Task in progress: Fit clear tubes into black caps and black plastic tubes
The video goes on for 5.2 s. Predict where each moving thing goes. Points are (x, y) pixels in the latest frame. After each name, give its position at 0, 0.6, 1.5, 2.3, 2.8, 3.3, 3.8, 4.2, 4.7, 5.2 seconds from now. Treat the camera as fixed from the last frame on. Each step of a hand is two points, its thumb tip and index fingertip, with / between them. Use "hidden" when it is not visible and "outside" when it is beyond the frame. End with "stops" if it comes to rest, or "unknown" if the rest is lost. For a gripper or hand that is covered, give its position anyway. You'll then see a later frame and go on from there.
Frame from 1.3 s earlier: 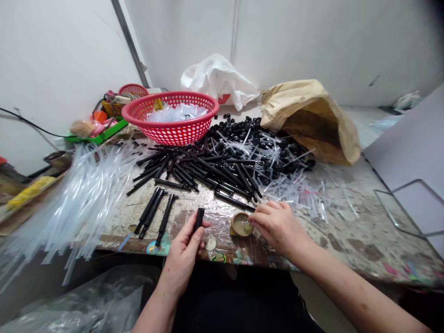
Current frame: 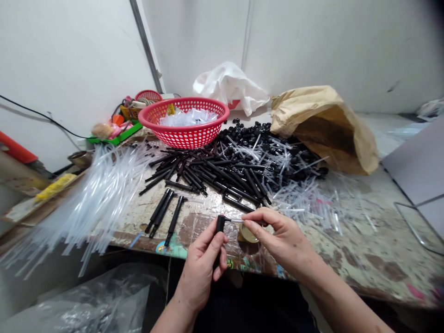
black plastic tube with nozzle: (219, 228) (220, 232) (175, 205) (166, 208) stops
black plastic tube with nozzle: hidden hidden (172, 186) (204, 223) (213, 227) (212, 230) (213, 231) (214, 231) (216, 229) (218, 228)
short clear tube: hidden hidden hidden hidden (271, 202) (261, 208) (254, 223) (235, 212) (232, 217) (229, 222)
left hand: (223, 234)/(223, 220) (225, 237)/(226, 222) (183, 214)/(184, 203) (211, 210)/(206, 197) (218, 216)/(215, 205) (216, 217)/(217, 211) (217, 218)/(217, 211) (218, 222)/(218, 212) (219, 227)/(219, 216) (222, 232)/(221, 217)
right hand: (247, 223)/(243, 223) (237, 229)/(234, 238) (187, 190)/(184, 193) (264, 201)/(260, 206) (272, 207)/(270, 210) (266, 207)/(260, 208) (260, 220)/(260, 226) (245, 215)/(242, 218) (240, 219)/(237, 221) (234, 226)/(236, 239)

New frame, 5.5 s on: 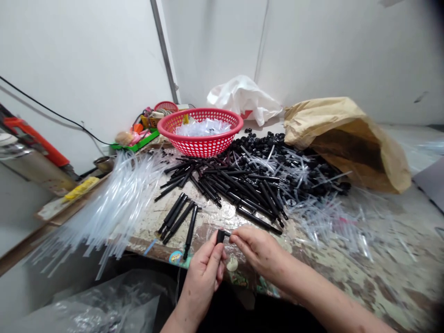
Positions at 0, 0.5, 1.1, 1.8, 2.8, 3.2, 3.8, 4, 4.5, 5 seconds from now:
black plastic tube with nozzle: (220, 240) (185, 207) (183, 223) stops
black plastic tube with nozzle: hidden hidden (224, 234) (226, 242) (231, 248) (229, 244) (228, 244) (228, 245) (230, 244) (206, 234)
short clear tube: hidden hidden hidden (295, 208) (262, 231) (250, 226) (246, 227) (246, 229) (244, 233) (221, 226)
left hand: (223, 244)/(223, 230) (186, 211)/(186, 203) (219, 207)/(217, 196) (236, 228)/(235, 223) (238, 236)/(236, 224) (235, 236)/(235, 223) (233, 238)/(232, 224) (233, 239)/(232, 226) (237, 243)/(238, 230) (207, 234)/(206, 222)

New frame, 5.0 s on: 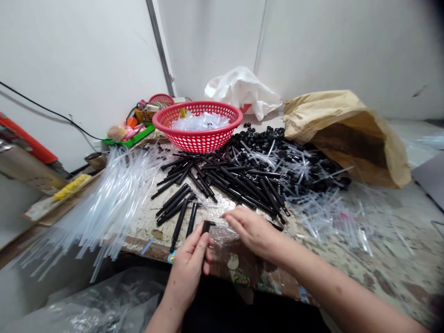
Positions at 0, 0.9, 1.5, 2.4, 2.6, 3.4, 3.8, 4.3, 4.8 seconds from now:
black plastic tube with nozzle: (205, 233) (179, 226) (179, 226) (179, 226) (179, 226) (179, 226) (179, 226) (179, 226) hidden
black plastic tube with nozzle: hidden (241, 212) (234, 235) (232, 238) (230, 239) (237, 240) (244, 239) (206, 226) (176, 193)
black plastic tube with nozzle: hidden hidden (251, 214) (251, 214) (251, 214) (251, 214) (251, 214) (253, 209) (254, 204)
short clear tube: hidden hidden (300, 202) (275, 237) (272, 234) (255, 224) (256, 232) (225, 216) hidden
left hand: (207, 234)/(205, 220) (236, 215)/(232, 187) (241, 224)/(236, 215) (238, 227)/(234, 212) (236, 227)/(236, 215) (243, 236)/(243, 220) (251, 243)/(253, 231) (209, 228)/(205, 214) (181, 193)/(174, 184)
right hand: (226, 216)/(226, 224) (257, 204)/(251, 205) (310, 204)/(303, 201) (280, 236)/(283, 244) (280, 234)/(278, 238) (267, 228)/(260, 229) (264, 235)/(261, 246) (243, 212)/(238, 215) (252, 199)/(250, 197)

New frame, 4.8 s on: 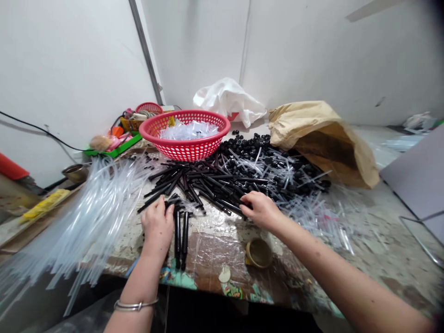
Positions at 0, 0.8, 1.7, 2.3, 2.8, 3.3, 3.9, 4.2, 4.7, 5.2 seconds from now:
black plastic tube with nozzle: (165, 205) (161, 220) stops
black plastic tube with nozzle: (246, 212) (217, 245) (218, 250) (219, 250) (227, 250) (226, 254) (225, 255) (225, 256) (229, 258) (193, 241)
short clear tube: hidden (294, 203) (266, 235) (262, 245) (247, 228) (246, 233) (245, 235) (245, 236) (245, 241) (209, 228)
left hand: (170, 205)/(163, 196) (228, 231)/(225, 228) (227, 238)/(222, 222) (228, 238)/(225, 223) (234, 242)/(238, 237) (232, 246)/(231, 228) (230, 249)/(231, 229) (230, 250)/(230, 228) (236, 255)/(238, 237) (195, 243)/(193, 226)
right hand: (242, 207)/(241, 205) (298, 205)/(294, 205) (272, 233)/(266, 234) (268, 241)/(269, 247) (256, 234)/(251, 237) (255, 238)/(250, 244) (255, 243)/(250, 249) (256, 243)/(250, 250) (253, 246)/(249, 256) (217, 221)/(214, 228)

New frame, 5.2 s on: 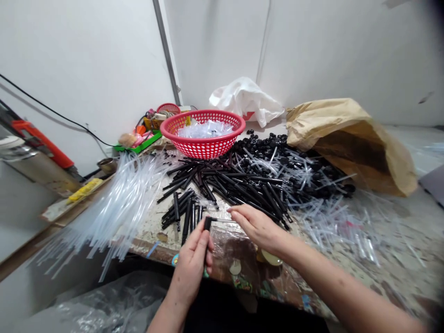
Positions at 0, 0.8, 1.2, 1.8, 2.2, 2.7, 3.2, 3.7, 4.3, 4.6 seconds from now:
black plastic tube with nozzle: (207, 231) (191, 204) hidden hidden hidden hidden hidden hidden hidden hidden
black plastic tube with nozzle: hidden (217, 176) (230, 231) (238, 246) (238, 246) (238, 245) (238, 241) (240, 237) (233, 235) (194, 219)
short clear tube: hidden hidden hidden (313, 193) (279, 239) (275, 243) (256, 224) (254, 231) (240, 232) (208, 212)
left hand: (209, 231)/(207, 217) (198, 201)/(196, 191) (238, 214)/(230, 200) (244, 228)/(241, 216) (246, 232)/(244, 222) (244, 232)/(245, 226) (242, 234)/(243, 223) (245, 237)/(247, 228) (238, 239)/(239, 227) (201, 222)/(197, 210)
right hand: (231, 214)/(227, 221) (222, 184)/(222, 187) (272, 221)/(270, 231) (319, 192)/(313, 194) (287, 238)/(281, 238) (279, 241)/(281, 246) (264, 228)/(261, 232) (262, 235)/(259, 244) (244, 234)/(245, 248) (234, 210)/(230, 210)

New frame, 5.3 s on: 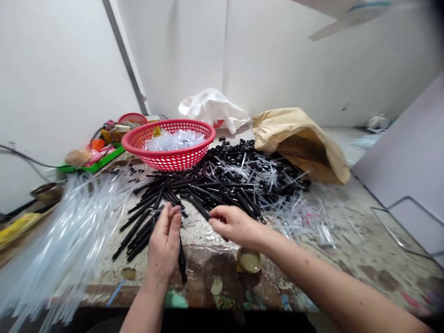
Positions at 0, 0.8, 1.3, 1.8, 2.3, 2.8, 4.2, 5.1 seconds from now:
black plastic tube with nozzle: (204, 212) (213, 254) (214, 257) (215, 256) (214, 260) (215, 262) (143, 238) (154, 223)
short clear tube: hidden (296, 206) (257, 245) (242, 238) (231, 235) (228, 239) hidden hidden
left hand: (180, 216)/(173, 204) (219, 241)/(221, 245) (220, 246)/(214, 231) (220, 248)/(216, 232) (219, 252)/(220, 243) (219, 255)/(224, 251) (148, 234)/(152, 236) (159, 218)/(156, 208)
right hand: (212, 223)/(209, 228) (295, 208)/(293, 211) (260, 241)/(258, 244) (251, 239)/(249, 242) (240, 235)/(237, 238) (237, 242)/(236, 251) (175, 203)/(177, 207) (217, 180)/(217, 179)

